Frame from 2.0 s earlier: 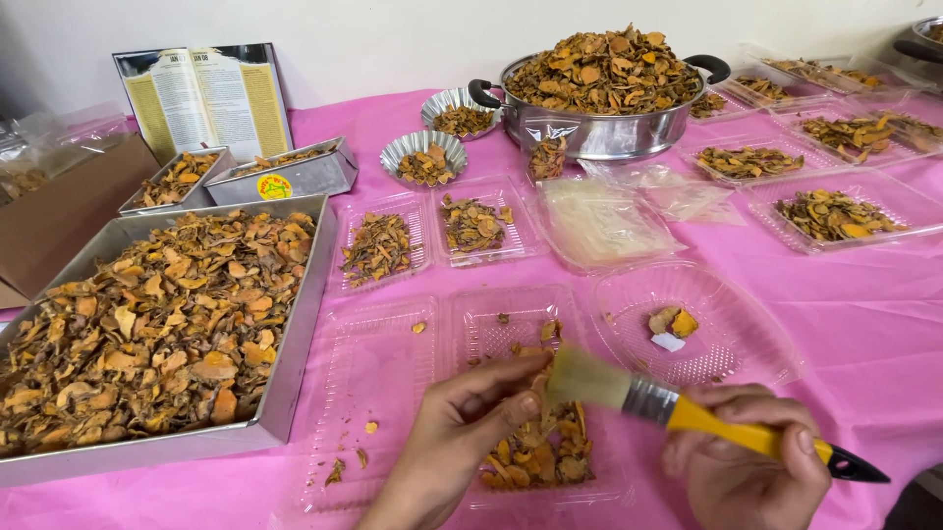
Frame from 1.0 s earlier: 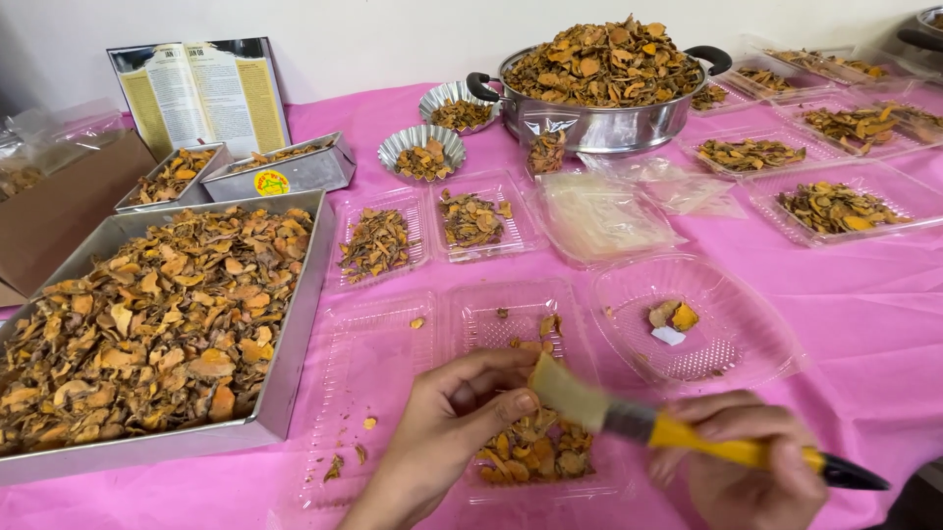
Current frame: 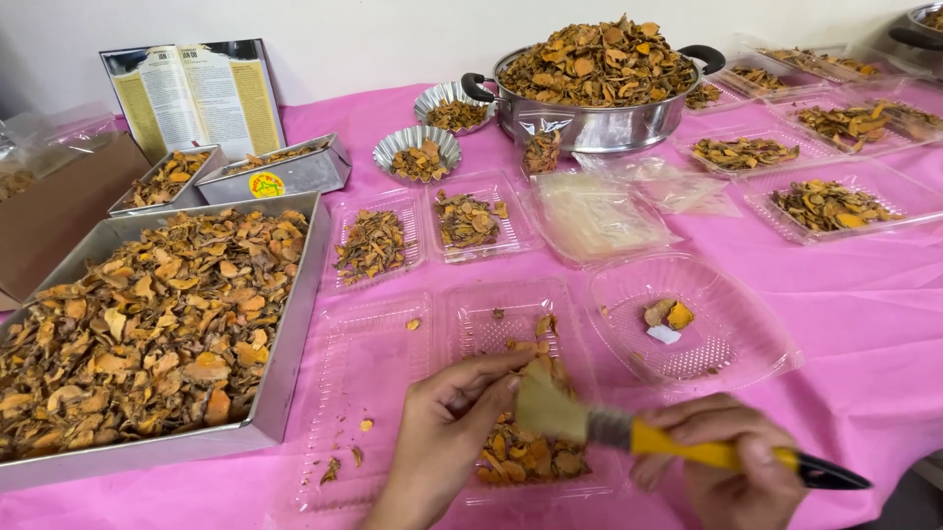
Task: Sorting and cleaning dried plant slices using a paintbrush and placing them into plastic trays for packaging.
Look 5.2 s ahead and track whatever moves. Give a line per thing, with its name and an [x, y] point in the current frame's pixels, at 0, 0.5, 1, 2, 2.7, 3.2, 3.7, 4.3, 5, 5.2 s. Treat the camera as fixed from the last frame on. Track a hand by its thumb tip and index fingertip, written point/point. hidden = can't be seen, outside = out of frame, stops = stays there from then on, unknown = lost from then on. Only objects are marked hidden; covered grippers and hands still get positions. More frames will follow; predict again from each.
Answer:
yellow-handled paintbrush: [672, 445] [657, 464] [697, 429] [686, 449] [679, 463] [672, 462] [682, 460] [695, 451] [712, 427] [716, 432]
broad tan dried slice: [533, 372] [529, 385] [523, 400] [526, 382] [539, 383] [552, 391] [537, 379] [530, 381] [533, 393] [539, 401]
left hand: [519, 384]/[528, 355] [513, 381]/[525, 357] [511, 391]/[525, 375] [522, 400]/[525, 357] [522, 405]/[543, 359] [531, 410]/[551, 361] [523, 402]/[541, 352] [521, 409]/[541, 356] [531, 412]/[546, 357] [534, 412]/[545, 355]
right hand: [758, 443]/[689, 436] [728, 454]/[663, 450] [779, 440]/[710, 431] [780, 448]/[703, 448] [785, 462]/[722, 468] [777, 457]/[703, 466] [779, 457]/[707, 456] [804, 460]/[725, 452] [811, 447]/[726, 442] [799, 457]/[738, 456]

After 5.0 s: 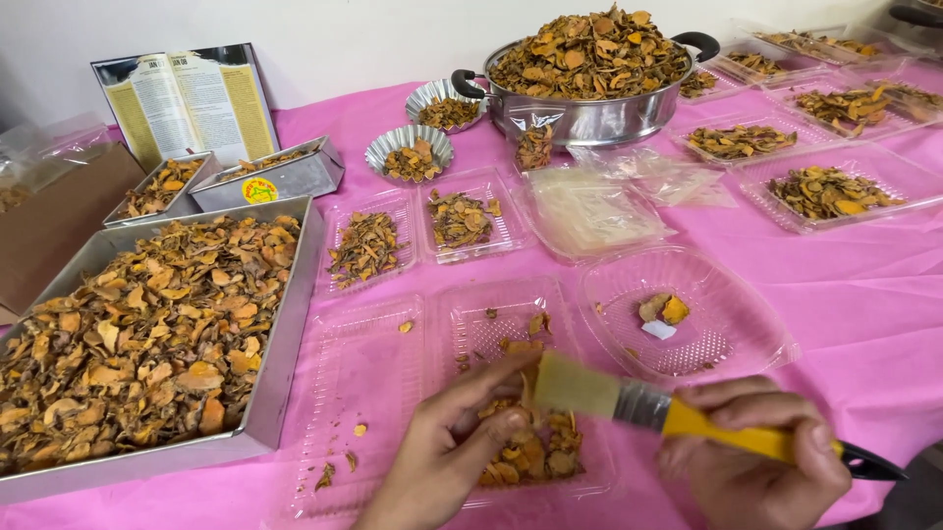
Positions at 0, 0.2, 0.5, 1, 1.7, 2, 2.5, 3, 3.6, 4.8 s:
yellow-handled paintbrush: [703, 425] [707, 430] [721, 499] [743, 489] [744, 438] [722, 425] [693, 422] [682, 452] [705, 435] [698, 441]
broad tan dried slice: [526, 393] [532, 401] [531, 340] [656, 322] stops
small orange dried slice: hidden hidden hidden hidden hidden [487, 340] [528, 366] [536, 380] [543, 384] [537, 377]
left hand: [520, 414]/[535, 357] [523, 414]/[534, 355] [529, 372]/[530, 307] [595, 301]/[599, 284] [472, 380]/[495, 372] [478, 343]/[494, 332] [533, 389]/[530, 360] [525, 396]/[536, 359] [532, 401]/[546, 362] [530, 395]/[537, 361]
right hand: [802, 444]/[717, 441] [790, 454]/[729, 455] [804, 456]/[727, 496] [838, 446]/[761, 483] [847, 434]/[765, 442] [815, 420]/[738, 425] [792, 438]/[712, 422] [803, 456]/[737, 449] [720, 428]/[764, 424] [803, 449]/[714, 439]

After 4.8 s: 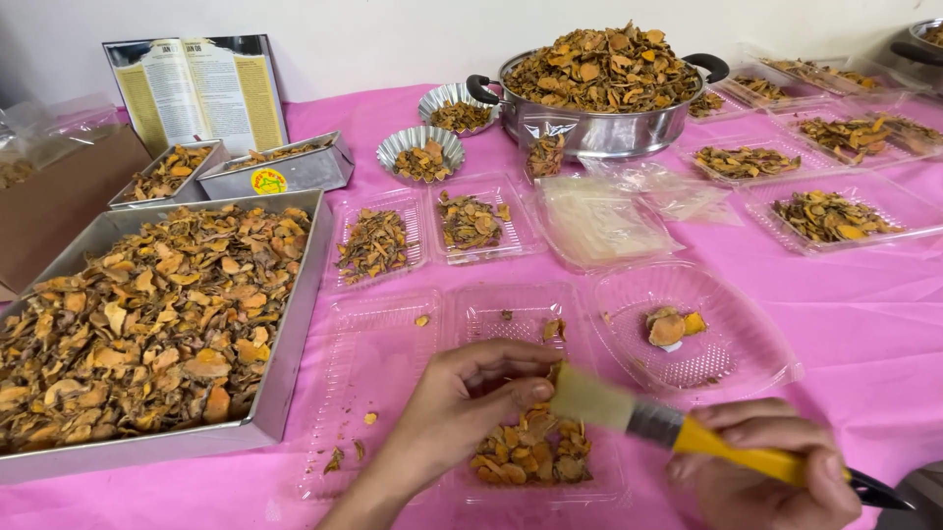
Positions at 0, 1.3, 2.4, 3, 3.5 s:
yellow-handled paintbrush: [713, 446] [721, 452] [738, 442] [725, 444] [708, 428]
small orange dried slice: [556, 377] [562, 403] [559, 394] [551, 397] [545, 375]
left hand: [549, 394]/[556, 361] [560, 408]/[568, 392] [548, 401]/[561, 375] [539, 387]/[559, 369] [543, 386]/[553, 362]
right hand: [817, 457]/[729, 445] [816, 464]/[782, 447] [825, 457]/[744, 457] [815, 445]/[738, 441] [800, 445]/[725, 432]

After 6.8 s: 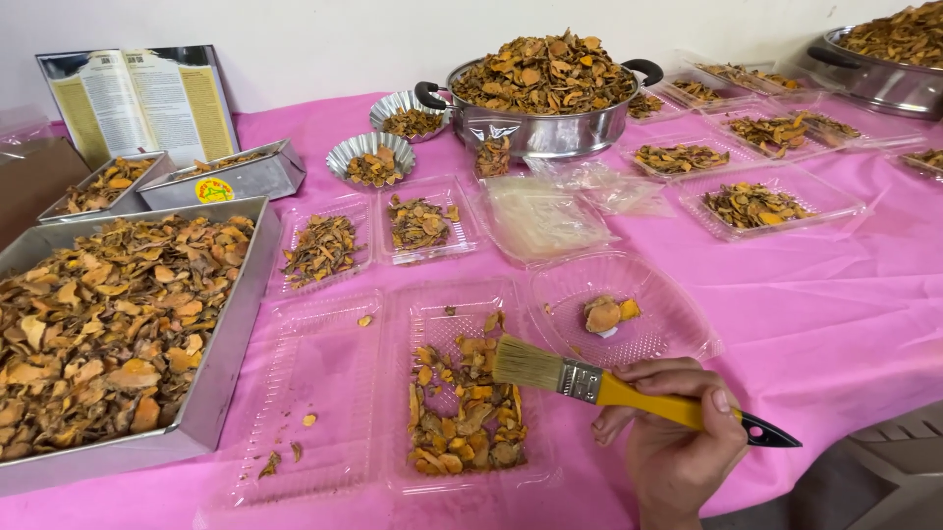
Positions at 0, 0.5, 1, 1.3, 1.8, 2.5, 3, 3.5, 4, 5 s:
yellow-handled paintbrush: [634, 397] [632, 410] [623, 398] [605, 405] [600, 430] [596, 431] [611, 429] [611, 401] [617, 405] [634, 423]
small orange dried slice: hidden hidden [431, 373] [457, 378] [458, 390] [457, 393] [462, 406] [462, 397] [468, 401] [480, 413]
right hand: [709, 397]/[642, 397] [707, 406]/[641, 407] [701, 398]/[634, 398] [671, 400]/[612, 405] [679, 401]/[614, 415] [675, 398]/[610, 417] [689, 391]/[627, 414] [691, 387]/[619, 395] [694, 388]/[629, 402] [718, 388]/[650, 403]

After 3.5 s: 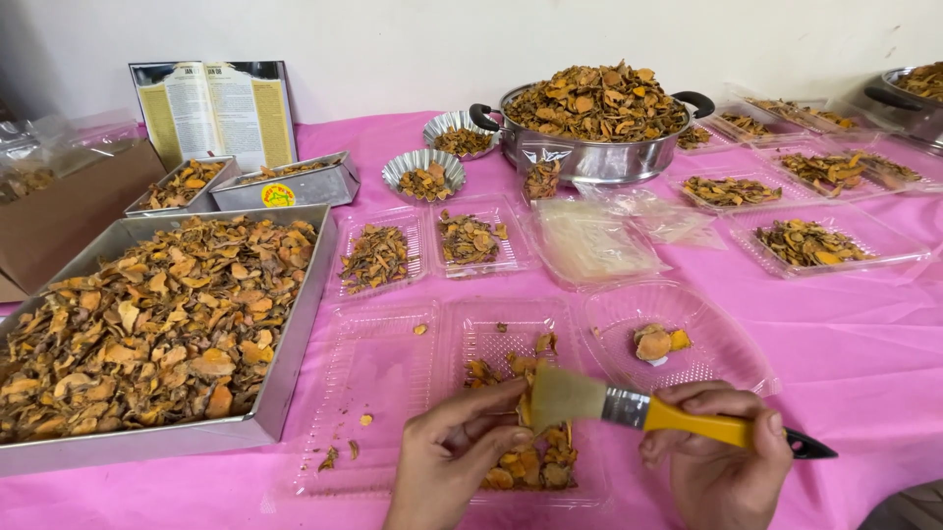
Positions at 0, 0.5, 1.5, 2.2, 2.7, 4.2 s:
yellow-handled paintbrush: [676, 421] [684, 425] [698, 445] [683, 462] [685, 447] [674, 431]
small orange dried slice: [526, 405] [531, 410] [544, 422] [533, 415] [527, 415] hidden
left hand: [520, 431]/[518, 384] [528, 436]/[522, 386] [546, 447]/[540, 393] [532, 442]/[527, 392] [526, 434]/[524, 389] [499, 394]/[517, 400]
right hand: [762, 414]/[685, 415] [765, 414]/[697, 423] [788, 417]/[716, 426] [773, 429]/[699, 445] [776, 424]/[702, 431] [757, 426]/[680, 421]

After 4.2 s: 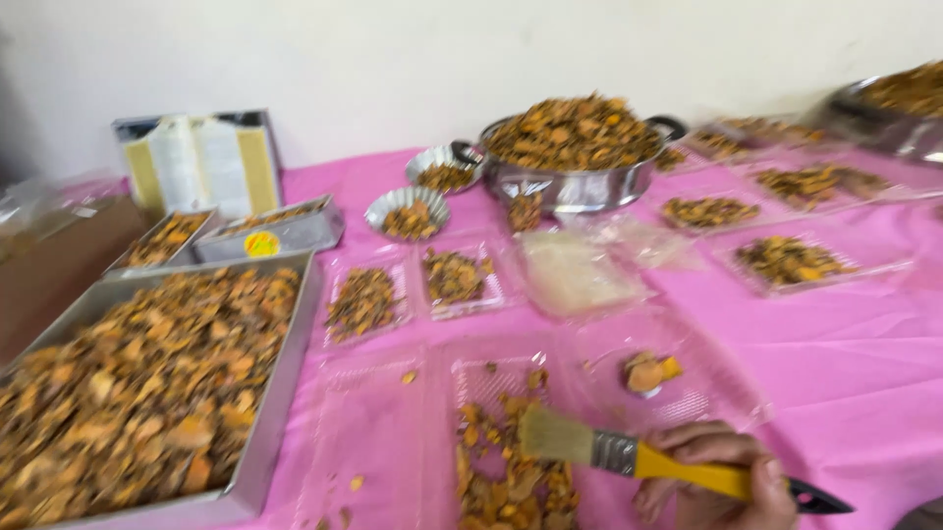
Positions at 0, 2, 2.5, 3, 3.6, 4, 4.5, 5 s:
yellow-handled paintbrush: [673, 470] [673, 453] [683, 461] [684, 454] [669, 450] [663, 457] [668, 467] [678, 457]
right hand: [762, 463]/[679, 458] [764, 430]/[680, 445] [770, 432]/[690, 451] [772, 428]/[690, 447] [764, 445]/[684, 444] [752, 446]/[676, 450] [751, 460]/[678, 468] [744, 473]/[677, 478]

